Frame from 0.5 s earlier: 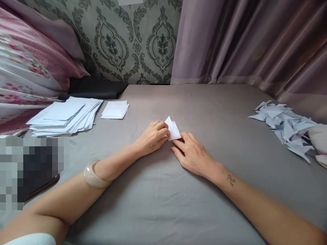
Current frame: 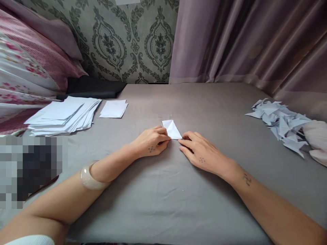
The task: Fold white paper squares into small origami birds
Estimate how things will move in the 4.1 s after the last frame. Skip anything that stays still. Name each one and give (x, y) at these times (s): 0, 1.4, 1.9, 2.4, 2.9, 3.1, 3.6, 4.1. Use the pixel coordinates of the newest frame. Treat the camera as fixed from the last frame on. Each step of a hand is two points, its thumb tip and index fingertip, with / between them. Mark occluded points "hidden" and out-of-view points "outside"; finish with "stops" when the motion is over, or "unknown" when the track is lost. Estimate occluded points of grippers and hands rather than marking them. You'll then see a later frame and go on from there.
left hand: (167, 141)/(172, 142) (170, 143)/(167, 145) (167, 140)/(166, 144) (167, 137)/(166, 140) (166, 138)/(168, 141) (171, 143)/(166, 142) (170, 138)/(165, 143) (170, 138)/(167, 139)
right hand: (183, 147)/(178, 147) (175, 146)/(171, 144) (182, 140)/(179, 144) (175, 135)/(178, 137) (180, 141)/(178, 142) (180, 142)/(180, 144) (181, 140)/(181, 143) (185, 140)/(184, 142)

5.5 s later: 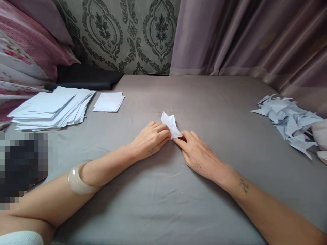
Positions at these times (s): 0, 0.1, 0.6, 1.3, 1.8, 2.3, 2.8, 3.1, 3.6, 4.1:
left hand: (170, 137)/(169, 139) (170, 138)/(171, 140) (171, 143)/(176, 142) (179, 151)/(182, 141) (165, 130)/(169, 132) (174, 144)/(165, 145) (172, 136)/(167, 142) (172, 136)/(169, 138) (174, 140)/(168, 139) (167, 141)/(163, 142)
right hand: (184, 146)/(173, 145) (185, 146)/(173, 145) (196, 148)/(182, 148) (188, 135)/(181, 134) (185, 129)/(180, 133) (183, 141)/(181, 142) (182, 137)/(183, 141) (187, 137)/(186, 140) (184, 143)/(174, 143) (185, 144)/(174, 143)

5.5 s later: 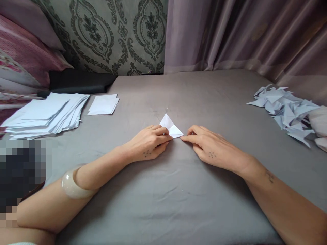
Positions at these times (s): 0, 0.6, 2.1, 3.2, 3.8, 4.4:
partly folded white origami paper: (170, 128) (171, 126) (172, 124) (173, 122) (173, 122) (175, 123)
left hand: (167, 142)/(174, 141) (165, 142)/(181, 138) (170, 134)/(168, 137) (172, 131)/(170, 131) (167, 125)/(167, 117) (170, 136)/(173, 137)
right hand: (196, 143)/(182, 146) (195, 134)/(187, 137) (181, 134)/(181, 137) (186, 136)/(176, 140) (185, 139)/(171, 136) (187, 139)/(175, 140)

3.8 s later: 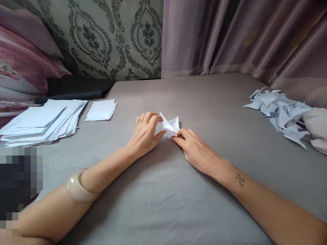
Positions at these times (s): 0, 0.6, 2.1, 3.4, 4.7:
partly folded white origami paper: (170, 126) (173, 127) (176, 127) (177, 135) (174, 125)
left hand: (165, 130)/(165, 122) (168, 140)/(171, 141) (171, 144)/(184, 142) (170, 131)/(172, 132) (169, 125)/(169, 123)
right hand: (182, 143)/(169, 140) (184, 144)/(173, 144) (193, 129)/(186, 128) (185, 116)/(179, 131) (182, 126)/(180, 121)

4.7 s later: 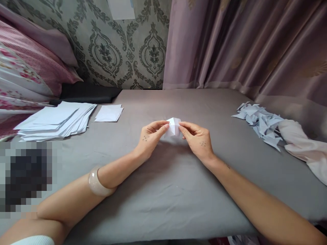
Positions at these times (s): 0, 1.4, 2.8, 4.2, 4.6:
partly folded white origami paper: (174, 127) (174, 130) (174, 139) (173, 132) (170, 132)
left hand: (170, 126)/(170, 124) (172, 130)/(173, 130) (176, 135)/(176, 131) (174, 131)/(171, 127) (173, 130)/(169, 131)
right hand: (180, 127)/(178, 123) (179, 131)/(176, 130) (177, 134)/(176, 135) (177, 128)/(176, 129) (173, 131)/(175, 129)

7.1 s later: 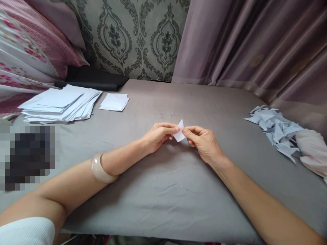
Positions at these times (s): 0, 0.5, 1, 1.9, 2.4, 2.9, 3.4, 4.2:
partly folded white origami paper: (179, 132) (178, 128) (177, 122) (174, 126) stops
left hand: (182, 129)/(181, 131) (179, 128)/(177, 131) (176, 121)/(176, 125) (171, 127)/(173, 125) (171, 127)/(172, 125) (172, 123)/(171, 125) (171, 123)/(171, 125) (171, 124)/(169, 126)
right hand: (183, 130)/(182, 132) (180, 131)/(179, 129) (182, 122)/(176, 125) (181, 130)/(176, 125) (180, 126)/(176, 126) (181, 127)/(176, 126) (178, 123)/(177, 127) (178, 123)/(178, 127)

